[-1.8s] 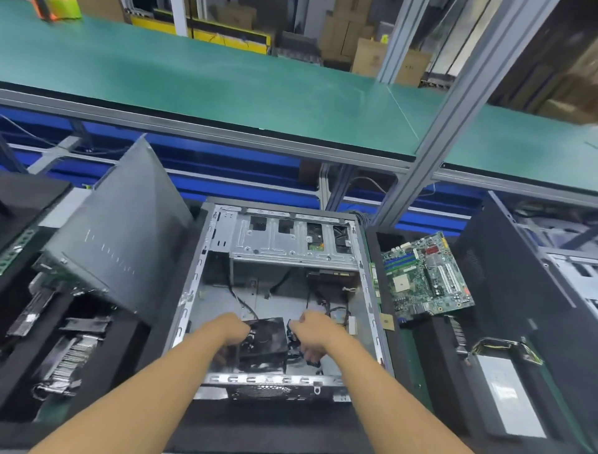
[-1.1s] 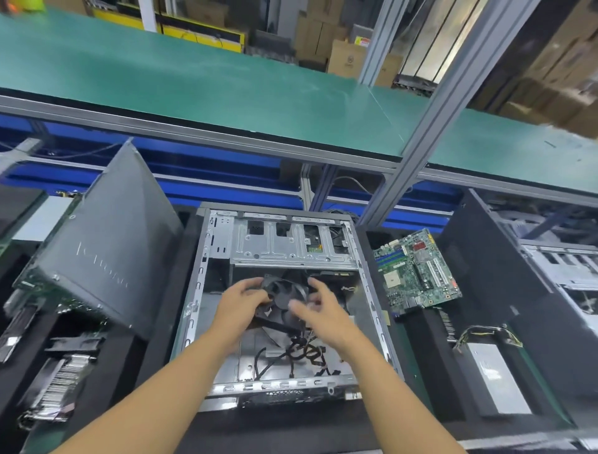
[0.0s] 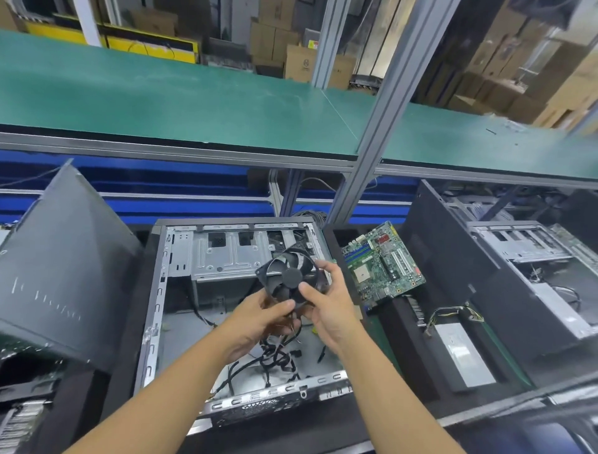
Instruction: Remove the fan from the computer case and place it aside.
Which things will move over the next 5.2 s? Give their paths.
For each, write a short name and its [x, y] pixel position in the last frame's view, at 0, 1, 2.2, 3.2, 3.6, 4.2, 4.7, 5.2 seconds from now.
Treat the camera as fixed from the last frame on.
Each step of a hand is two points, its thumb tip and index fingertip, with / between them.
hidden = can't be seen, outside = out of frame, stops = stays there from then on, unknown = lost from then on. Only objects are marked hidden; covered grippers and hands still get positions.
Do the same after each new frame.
black cooling fan: [292, 277] [407, 286] [455, 298] [402, 299] [378, 306] [372, 312] [372, 312] [381, 318]
left hand: [297, 305]/[294, 296] [379, 295]/[383, 298] [415, 283]/[429, 273] [387, 264]/[400, 260] [374, 270]/[384, 265] [372, 278]/[383, 274] [365, 297]/[369, 298] [371, 286]/[374, 287]
right hand: [296, 288]/[309, 267] [413, 292]/[417, 289] [451, 295]/[454, 291] [407, 291]/[401, 296] [373, 306]/[382, 300] [392, 330]/[379, 309] [389, 325]/[379, 301] [364, 319]/[358, 316]

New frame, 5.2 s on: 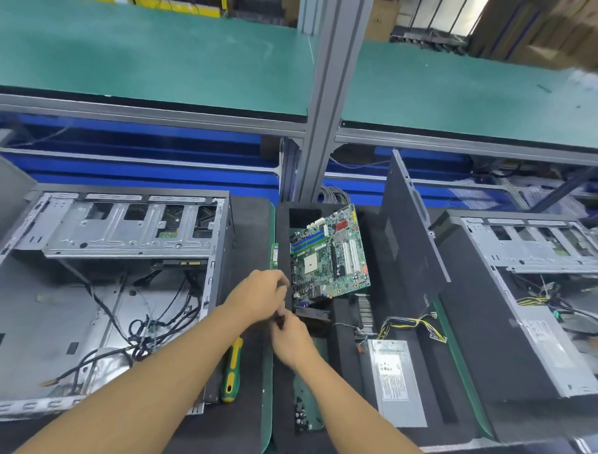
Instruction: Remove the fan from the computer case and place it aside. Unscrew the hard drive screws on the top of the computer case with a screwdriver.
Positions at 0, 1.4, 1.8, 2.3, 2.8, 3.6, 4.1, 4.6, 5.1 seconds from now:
green and yellow screwdriver: [233, 363] [228, 358] [214, 338] [170, 295] [188, 292] [185, 258] [179, 270] [172, 229] [161, 186]
open computer case: [110, 290] [116, 294] [101, 306] [115, 295] stops
left hand: [281, 283]/[288, 284] [123, 417]/[149, 384] [84, 450]/[84, 438] [118, 315]/[132, 311] [153, 250]/[158, 247] [157, 250]/[162, 237] [144, 250]/[159, 237] [140, 244]/[157, 221] [147, 241]/[159, 228]
right hand: [271, 321]/[268, 316] [226, 327]/[224, 335] [207, 344]/[208, 340] [167, 301]/[177, 280] [174, 320]/[189, 289] [176, 259]/[158, 244] [177, 296]/[168, 240] [146, 229]/[152, 226] [142, 174]/[166, 176]

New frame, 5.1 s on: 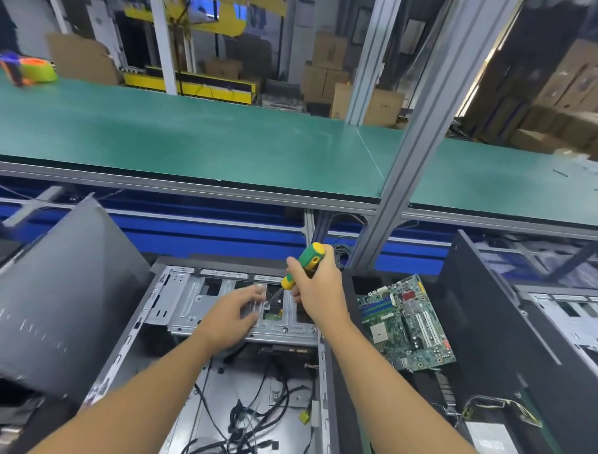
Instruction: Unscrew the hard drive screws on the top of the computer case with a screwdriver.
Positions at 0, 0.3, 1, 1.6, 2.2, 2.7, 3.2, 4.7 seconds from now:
green and yellow screwdriver: [301, 268] [297, 263] [296, 264] [277, 263] [278, 259] [272, 259] [276, 253] [266, 261]
left hand: [258, 312]/[267, 299] [264, 308]/[268, 301] [264, 305]/[267, 299] [263, 303]/[266, 300] [255, 303]/[266, 298] [263, 302]/[266, 295] [267, 298]/[267, 300] [258, 304]/[263, 302]
right hand: [288, 258]/[304, 259] [285, 253]/[302, 248] [285, 255]/[300, 251] [258, 263]/[280, 251] [260, 258]/[277, 251] [261, 269]/[269, 260] [257, 240]/[272, 236] [263, 253]/[253, 248]

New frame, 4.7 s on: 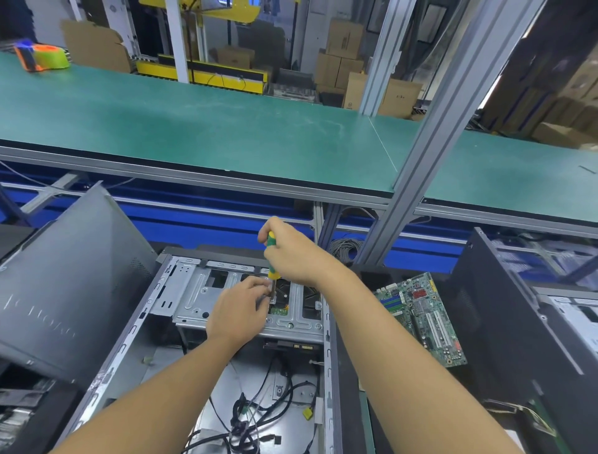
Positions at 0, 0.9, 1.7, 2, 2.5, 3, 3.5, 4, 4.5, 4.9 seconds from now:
right hand: [270, 247]/[260, 241] [275, 243]/[263, 233] [279, 236]/[267, 227] [272, 239]/[266, 241] [282, 242]/[273, 223] [269, 238]/[269, 236] [263, 238]/[267, 241] [271, 248]/[269, 230] [260, 243]/[262, 226] [259, 244]/[266, 240]

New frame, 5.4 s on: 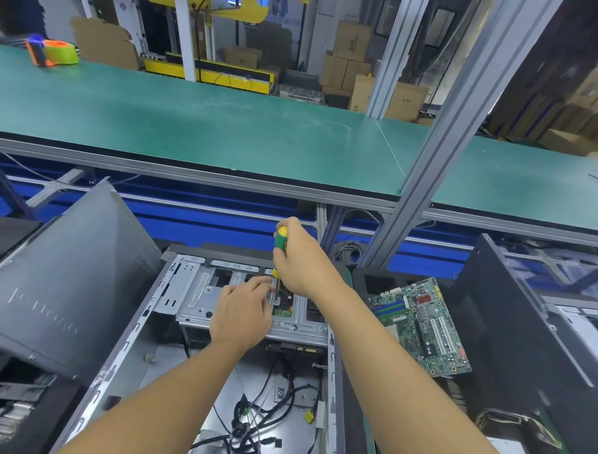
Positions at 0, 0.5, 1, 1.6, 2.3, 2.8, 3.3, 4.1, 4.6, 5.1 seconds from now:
right hand: [276, 247]/[276, 230] [265, 243]/[277, 234] [276, 247]/[274, 235] [280, 246]/[272, 235] [274, 236]/[271, 237] [287, 242]/[274, 223] [286, 240]/[278, 221] [265, 234]/[270, 234] [267, 235]/[272, 242] [268, 236]/[275, 239]

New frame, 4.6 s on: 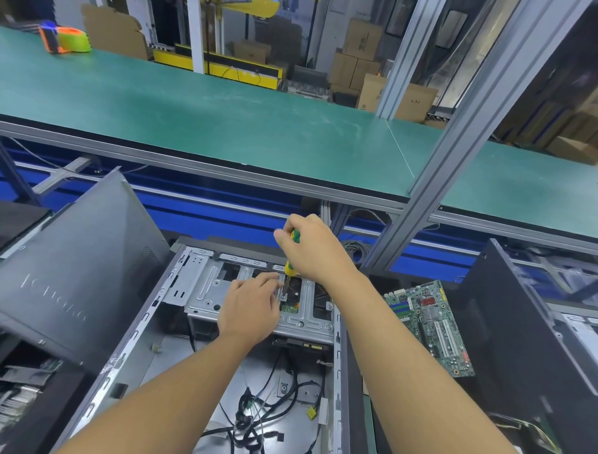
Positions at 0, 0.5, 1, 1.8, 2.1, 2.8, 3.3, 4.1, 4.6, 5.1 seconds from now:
green and yellow screwdriver: [293, 251] [294, 251] [294, 249] [291, 250] [297, 250] [365, 269] [378, 351] [454, 417] [444, 450] outside
left hand: [270, 295]/[278, 287] [275, 297]/[279, 291] [279, 296]/[279, 295] [281, 295]/[280, 292] [283, 295]/[282, 293] [299, 291]/[297, 289] [348, 301]/[349, 297] [410, 371]/[419, 345] [380, 397]/[377, 389] [386, 396]/[382, 391]
right hand: [279, 230]/[284, 239] [281, 232]/[287, 235] [288, 242]/[287, 233] [275, 235]/[286, 232] [295, 250]/[289, 232] [363, 249]/[372, 230] [351, 295]/[350, 301] [424, 367]/[423, 366] outside outside

